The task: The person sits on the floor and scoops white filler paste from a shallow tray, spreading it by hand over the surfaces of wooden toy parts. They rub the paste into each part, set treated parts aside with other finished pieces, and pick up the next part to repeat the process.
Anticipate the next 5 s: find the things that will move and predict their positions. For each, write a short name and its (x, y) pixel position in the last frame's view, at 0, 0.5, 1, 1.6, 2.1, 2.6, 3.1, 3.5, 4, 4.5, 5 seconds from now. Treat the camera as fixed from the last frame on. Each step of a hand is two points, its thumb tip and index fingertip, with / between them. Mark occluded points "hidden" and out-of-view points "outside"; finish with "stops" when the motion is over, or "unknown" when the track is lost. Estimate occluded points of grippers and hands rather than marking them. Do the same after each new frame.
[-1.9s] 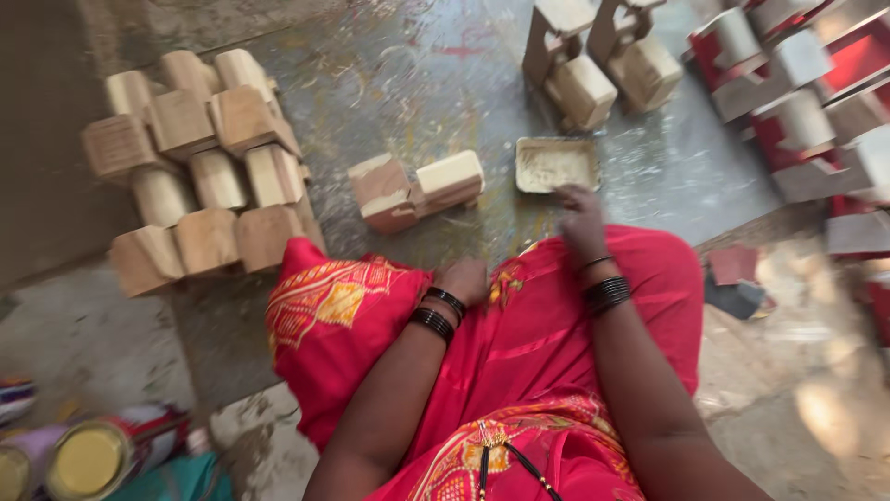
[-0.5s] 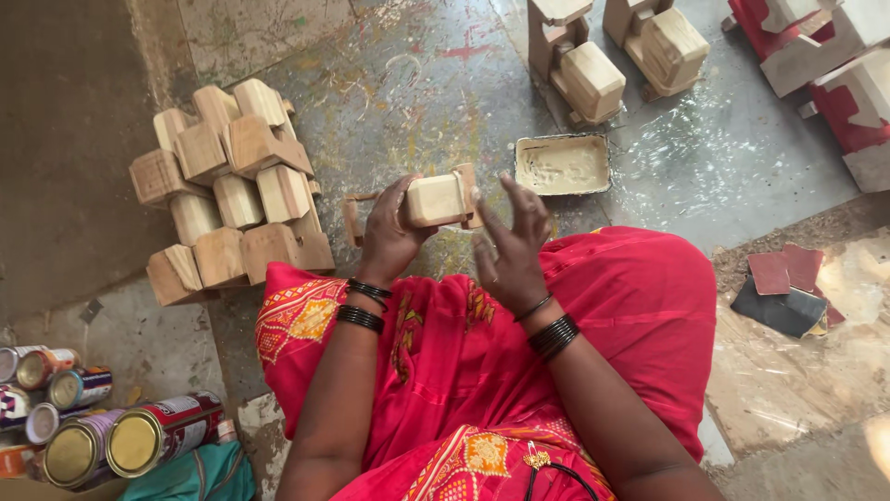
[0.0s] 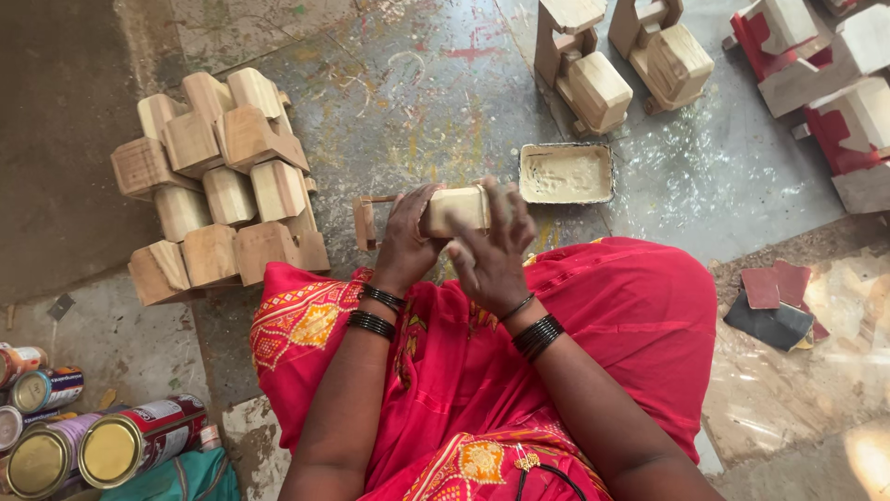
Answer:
unpainted wooden toy truck: (428, 214) (432, 210) (431, 216) (413, 195) (407, 206) (404, 207) (415, 199) (421, 198) (441, 195) (450, 181) (442, 175)
left hand: (459, 230)/(440, 183) (440, 234)/(455, 198) (449, 237)/(450, 191) (404, 214)/(388, 168) (367, 215)/(355, 169) (347, 211)/(354, 175) (352, 197)/(370, 164) (349, 188)/(368, 158) (370, 179)/(395, 156) (380, 166)/(402, 144) (369, 164)/(396, 136)
right hand: (454, 247)/(449, 215) (527, 221)/(500, 207) (518, 219)/(492, 208) (637, 205)/(594, 182) (641, 200)/(604, 183) (578, 195)/(565, 177) (558, 194)/(544, 184) (576, 179)/(570, 156) (497, 234)/(443, 215) (489, 222)/(438, 209) (483, 221)/(448, 227)

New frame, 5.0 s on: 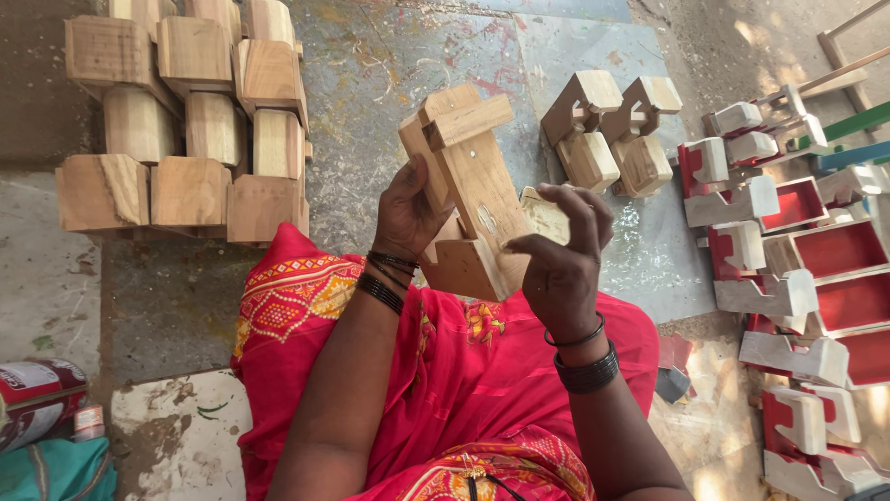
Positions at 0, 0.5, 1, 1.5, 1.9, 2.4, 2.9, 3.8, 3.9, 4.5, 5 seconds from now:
left hand: (413, 158)/(442, 141) (417, 156)/(442, 140) (421, 159)/(446, 143) (421, 161)/(446, 145) (408, 166)/(424, 143) (399, 170)/(417, 151) (394, 163)/(418, 147) (403, 155)/(431, 137) (406, 154)/(433, 137) (404, 157)/(430, 138) (403, 156)/(421, 136)
right hand: (538, 249)/(508, 246) (534, 240)/(490, 213) (556, 265)/(520, 225) (547, 262)/(505, 233) (611, 263)/(586, 226) (538, 236)/(526, 216) (561, 234)/(560, 212) (557, 256)/(520, 223) (550, 251)/(511, 227) (555, 256)/(525, 244) (543, 254)/(523, 206)

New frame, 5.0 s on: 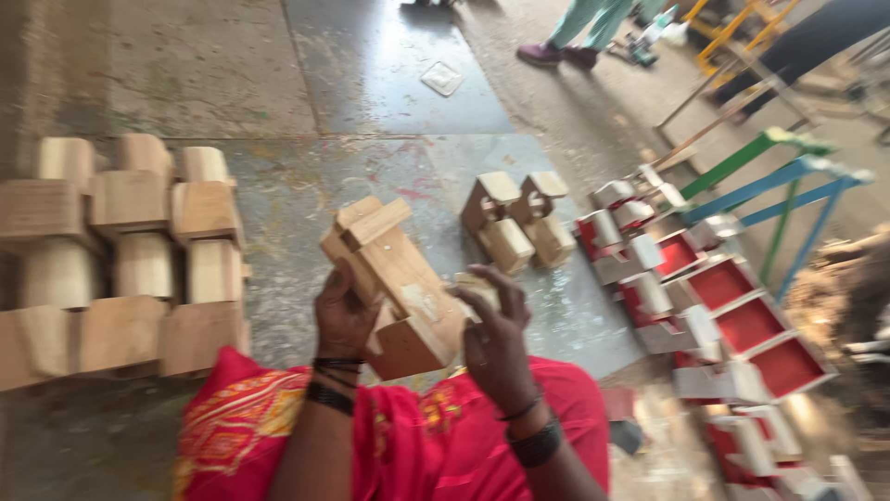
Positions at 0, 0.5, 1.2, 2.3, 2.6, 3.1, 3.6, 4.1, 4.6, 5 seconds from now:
left hand: (338, 264)/(353, 245) (345, 261)/(368, 241) (352, 271)/(378, 252) (353, 270)/(374, 252) (332, 272)/(356, 250) stops
right hand: (476, 331)/(450, 292) (472, 319)/(450, 290) (433, 318)/(421, 279) (425, 301)/(419, 267) (491, 360)/(457, 312) (448, 372)/(431, 321) (477, 351)/(438, 327) (495, 362)/(444, 336) (461, 379)/(441, 328) (456, 367)/(448, 333)

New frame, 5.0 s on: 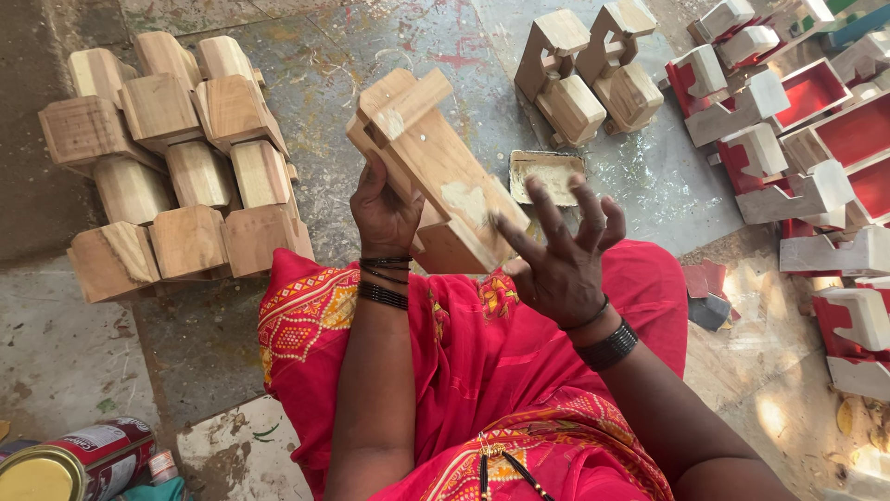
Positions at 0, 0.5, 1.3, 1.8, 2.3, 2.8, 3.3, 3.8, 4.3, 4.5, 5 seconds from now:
unpainted wooden toy truck: (432, 173) (430, 174) (437, 171) (432, 170) (407, 173) (341, 193) (344, 190) (350, 184) (432, 142) (428, 167) (440, 184)
left hand: (369, 158)/(390, 134) (370, 159)/(389, 135) (374, 156)/(391, 133) (369, 158)/(388, 135) (336, 162)/(361, 131) (293, 185)/(317, 155) (286, 183)/(312, 156) (296, 182)/(323, 149) (430, 148)/(392, 109) (493, 174)/(486, 130) (498, 202)/(495, 168)
right hand: (508, 253)/(499, 217) (536, 223)/(494, 195) (532, 221)/(483, 185) (501, 245)/(487, 207) (660, 203)/(617, 171) (592, 192)/(553, 198) (479, 231)/(471, 171) (458, 220)/(468, 148) (635, 196)/(607, 184) (648, 204)/(613, 194) (636, 196)/(594, 194)

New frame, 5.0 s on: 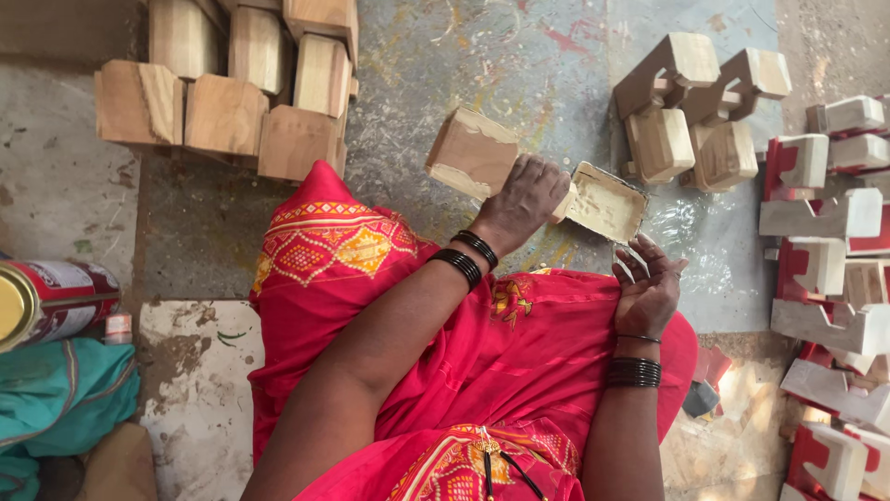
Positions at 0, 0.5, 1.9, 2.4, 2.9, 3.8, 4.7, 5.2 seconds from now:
unpainted wooden toy truck: (498, 166) (521, 192) (490, 173) (470, 169) (485, 111) (490, 151) (607, 77) (594, 78)
left hand: (548, 208)/(561, 173) (568, 236)/(572, 222) (538, 185)/(536, 162) (515, 162)/(512, 121) (419, 68)/(449, 43) (427, 103)/(452, 79) (575, 127)/(631, 102) (569, 132)/(597, 137)
right hand: (686, 261)/(643, 240) (695, 255)/(650, 240) (680, 252)/(634, 239) (674, 258)/(626, 241) (644, 246)/(596, 231) (634, 236)/(590, 222) (623, 243)/(583, 221) (622, 244)/(579, 223)

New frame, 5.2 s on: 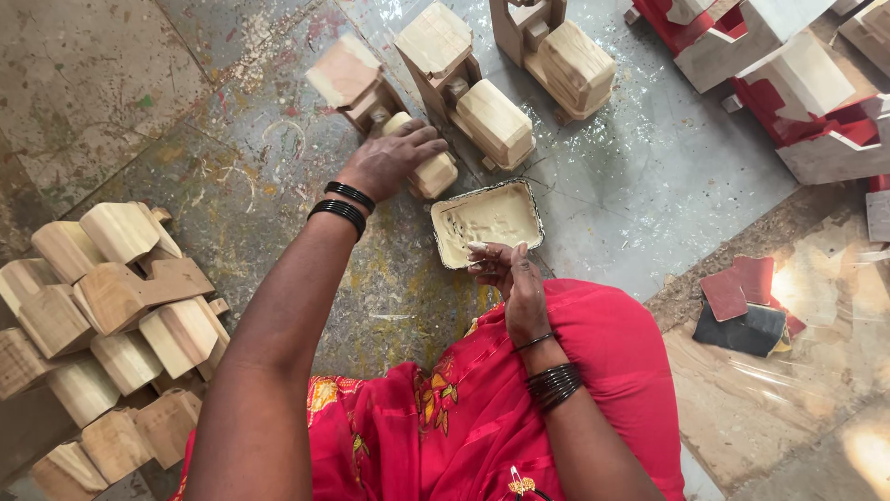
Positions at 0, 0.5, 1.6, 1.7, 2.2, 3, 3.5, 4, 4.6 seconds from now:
left hand: (417, 163)/(445, 143) (409, 271)/(413, 235) (466, 321)/(459, 305) (444, 322)/(427, 309) (482, 312)/(476, 303) (465, 350)/(465, 336) (438, 366)/(434, 368) (441, 357)/(446, 354) (423, 378)/(419, 373)
right hand: (525, 244)/(478, 247) (533, 227)/(486, 229) (644, 222)/(557, 216) (685, 222)/(592, 209) (670, 207)/(592, 195) (541, 196)/(497, 189) (568, 202)/(524, 193) (559, 195)/(536, 181) (519, 210)/(508, 197)

